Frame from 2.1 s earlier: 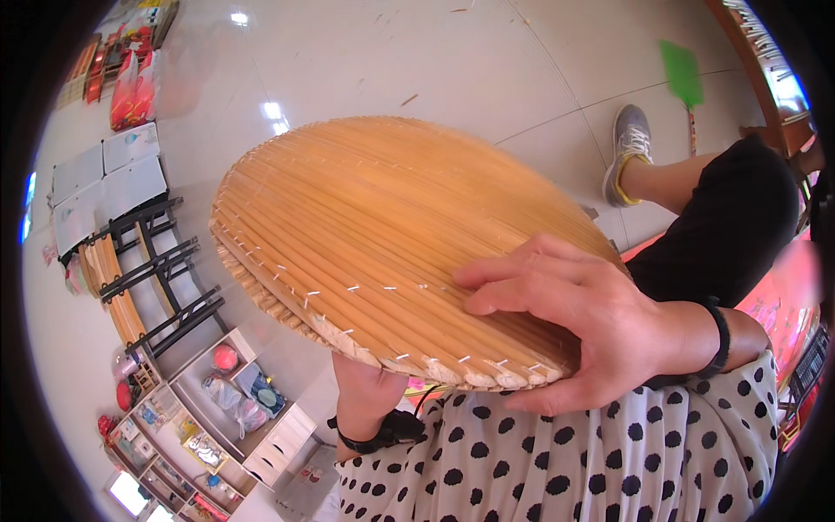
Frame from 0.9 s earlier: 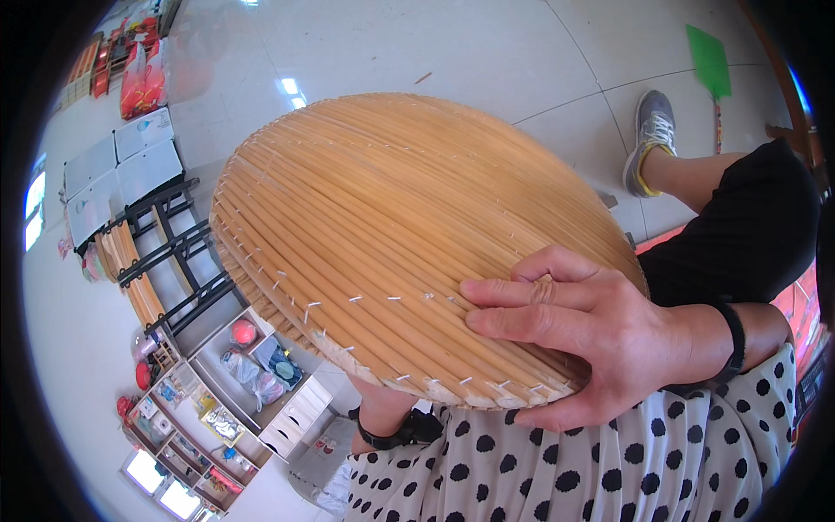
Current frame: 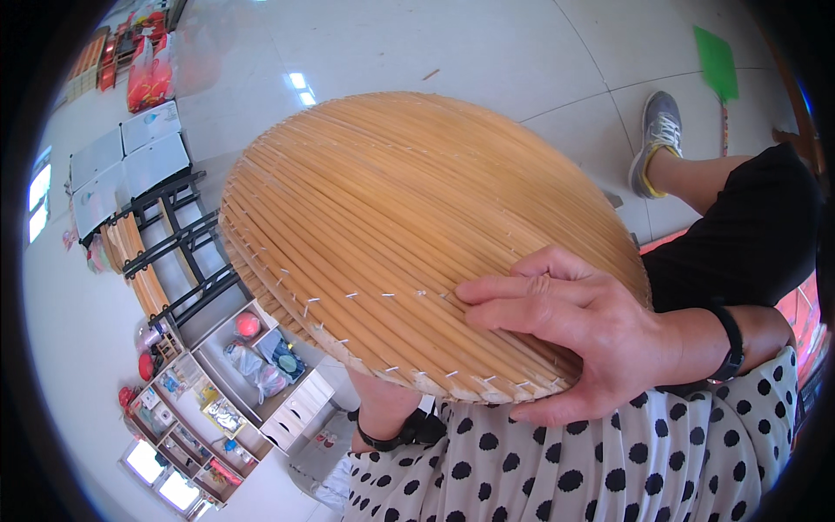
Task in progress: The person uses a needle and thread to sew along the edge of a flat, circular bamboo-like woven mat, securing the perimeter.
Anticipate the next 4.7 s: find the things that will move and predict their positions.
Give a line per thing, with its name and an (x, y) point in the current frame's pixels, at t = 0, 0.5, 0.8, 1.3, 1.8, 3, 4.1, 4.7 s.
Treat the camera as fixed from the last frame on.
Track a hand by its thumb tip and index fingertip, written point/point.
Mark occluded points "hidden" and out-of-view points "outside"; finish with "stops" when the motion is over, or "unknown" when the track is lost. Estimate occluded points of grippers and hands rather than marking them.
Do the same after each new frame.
round woven stalk mat: (428, 235) (431, 235) (432, 237) (431, 247) (360, 240) (230, 241) (232, 243) (290, 217)
left hand: (428, 340)/(366, 290) (430, 340)/(370, 290) (412, 344)/(365, 298) (307, 318)/(312, 243) (332, 395)/(274, 303) (352, 418)/(256, 333) (343, 428)/(254, 329) (338, 399)/(262, 295)
right hand: (519, 410)/(483, 317) (522, 409)/(489, 326) (522, 408)/(496, 332) (508, 383)/(483, 326) (511, 388)/(470, 364) (491, 397)/(463, 401) (495, 393)/(463, 399) (506, 380)/(467, 377)

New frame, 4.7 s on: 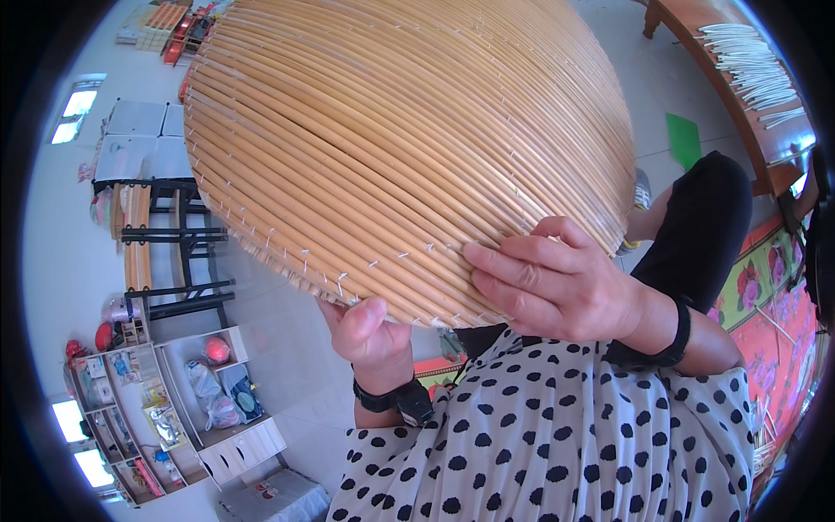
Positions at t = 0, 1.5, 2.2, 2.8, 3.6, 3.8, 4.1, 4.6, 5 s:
round woven stalk mat: (411, 137) (449, 150) (436, 145) (440, 144) (488, 190) (490, 194) (491, 172) (503, 92) (498, 121)
left hand: (367, 304)/(326, 218) (389, 291)/(367, 215) (395, 312)/(362, 223) (396, 297)/(371, 218) (415, 253)/(399, 208) (423, 250)/(403, 212) (416, 223)/(403, 181) (491, 132)/(470, 104) (528, 145)/(526, 137)
right hand: (514, 299)/(489, 276) (533, 294)/(518, 273) (534, 295)/(521, 279) (538, 292)/(523, 276) (534, 306)/(524, 274) (537, 308)/(521, 271) (548, 262)/(536, 228) (608, 138)/(590, 107) (595, 141)/(592, 111)

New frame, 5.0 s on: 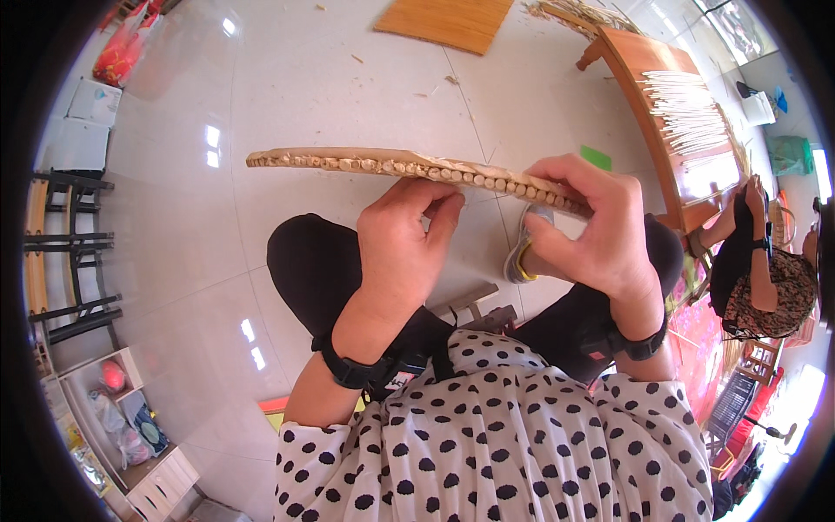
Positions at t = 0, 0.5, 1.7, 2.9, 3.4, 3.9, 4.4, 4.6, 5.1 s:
round woven stalk mat: (424, 170) (413, 153) (448, 101) (473, 121) (495, 145) (509, 154) stops
dark metal pliers: hidden hidden hidden hidden (185, 247) (509, 197) (519, 184) (518, 180) (523, 174)
steel sewing needle: hidden hidden hidden (503, 115) (505, 140) (510, 144) (515, 135) (514, 129) (516, 128)
thin white thread: (471, 179) (487, 182) (486, 122) (508, 104) (514, 135) (524, 141) (505, 134) (504, 129) (504, 125)
left hand: (453, 198)/(452, 189) (488, 194)/(482, 192) (463, 132)/(459, 121) (338, 298)/(332, 301) (186, 263)/(199, 230) (510, 230)/(512, 234) (525, 216)/(520, 217) (525, 210)/(520, 211) (531, 202)/(521, 208)
right hand: (537, 213)/(540, 178) (503, 181)/(526, 157) (507, 90)/(528, 65) (540, 77)/(569, 76) (551, 111)/(573, 110) (563, 127)/(578, 128) (562, 115)/(578, 119) (561, 109)/(578, 112) (559, 105)/(578, 109)

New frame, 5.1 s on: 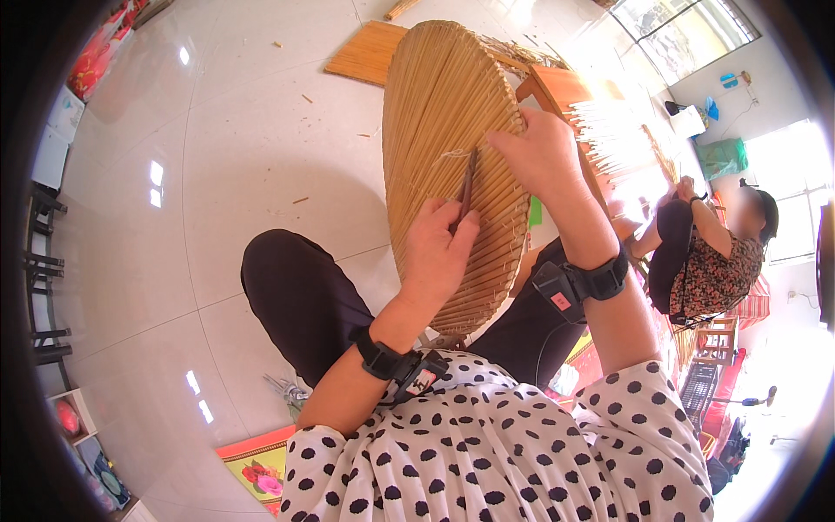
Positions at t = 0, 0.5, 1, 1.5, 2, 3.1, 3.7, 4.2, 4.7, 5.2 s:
round woven stalk mat: (454, 172) (451, 169) (435, 167) (428, 167) (423, 170) (435, 169) (445, 165) stops
dark metal pliers: (466, 193) (465, 189) (445, 189) (433, 196) (425, 201) (429, 200) (454, 185) (459, 183) (390, 190) (415, 189)
steel sewing needle: (459, 154) (454, 152) (436, 158) (424, 163) (418, 171) (433, 155) (444, 150) (440, 148) (384, 142) (411, 147)
left hand: (474, 216)/(466, 224) (476, 213)/(466, 223) (457, 219)/(447, 228) (444, 224)/(437, 236) (436, 230)/(428, 244) (442, 231)/(434, 241) (468, 217)/(457, 214) (472, 213)/(460, 220) (405, 225)/(401, 220) (429, 230)/(415, 232)
right hand: (496, 132)/(511, 135) (492, 127)/(513, 128) (466, 124)/(497, 124) (457, 128)/(483, 125) (445, 130)/(477, 126) (462, 123)/(491, 117) (476, 121)/(504, 118) (471, 123)/(500, 122) (484, 118)/(506, 114) (477, 141)/(480, 102)

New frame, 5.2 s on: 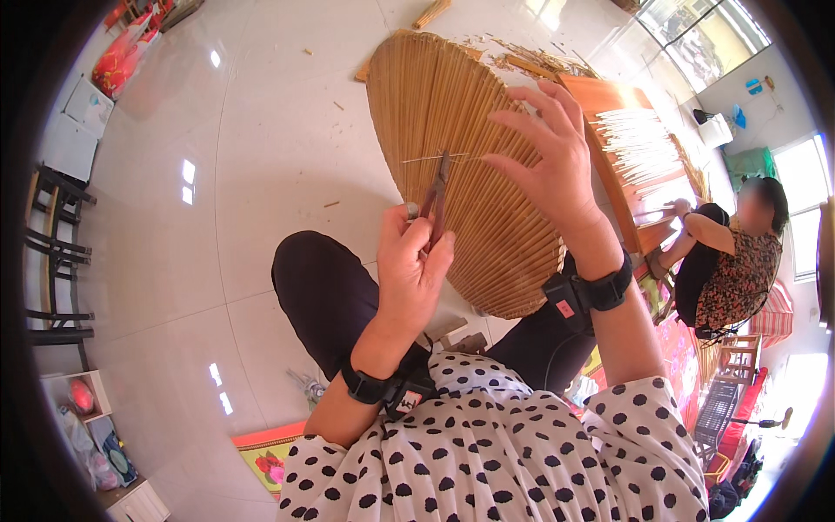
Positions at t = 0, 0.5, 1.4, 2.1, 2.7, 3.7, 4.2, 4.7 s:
round woven stalk mat: (467, 172) (462, 174) (467, 162) (469, 182) (478, 190) (486, 192) (492, 189) (497, 193)
dark metal pliers: (437, 198) (470, 198) hidden hidden hidden hidden hidden hidden
steel sewing needle: (433, 158) (465, 158) (539, 114) (532, 138) (534, 163) (554, 153) (567, 141) (547, 170)
thin white thread: (470, 161) (452, 172) (479, 149) (483, 197) hidden (533, 206) (535, 196) (528, 224)
left hand: (450, 238)/(436, 240) (474, 238)/(462, 239) (306, 332)/(306, 335) (232, 187)/(218, 161) (501, 208)/(497, 202) (523, 229)/(524, 225) (527, 228)/(527, 224) (512, 253)/(507, 255)
right hand: (497, 152)/(498, 114) (495, 162)/(500, 152) (551, 133)/(547, 131) (544, 158)/(543, 159) (547, 182)/(544, 182) (565, 181)/(566, 175) (573, 169)/(570, 163) (564, 196)/(567, 195)

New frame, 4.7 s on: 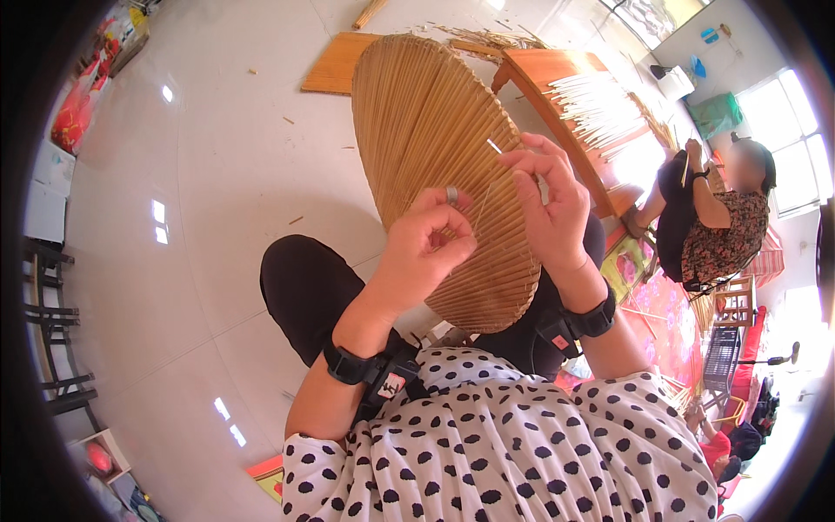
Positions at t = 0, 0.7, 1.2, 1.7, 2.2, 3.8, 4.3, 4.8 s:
round woven stalk mat: (446, 180) (457, 183) (465, 180) (463, 182) (453, 173) (463, 178) stops
steel sewing needle: (494, 147) (483, 174) (488, 168) (466, 179) (453, 221) hidden hidden (457, 243)
thin white thread: (484, 206) (478, 187) (471, 181) (452, 194) (432, 199) hidden (475, 230) (466, 211)
left hand: (472, 238)/(467, 241) (436, 195)/(441, 165) (442, 200)/(439, 160) (424, 196)/(414, 172) (405, 197)/(416, 178) (466, 249)/(464, 245) (464, 239)/(466, 238) (451, 225)/(448, 220)
right hand: (517, 171)/(519, 169) (509, 185)/(515, 181) (512, 180)/(519, 176) (496, 193)/(503, 190) (482, 231)/(496, 224) (475, 235)/(492, 230) (482, 217)/(505, 226) (473, 255)/(481, 254)

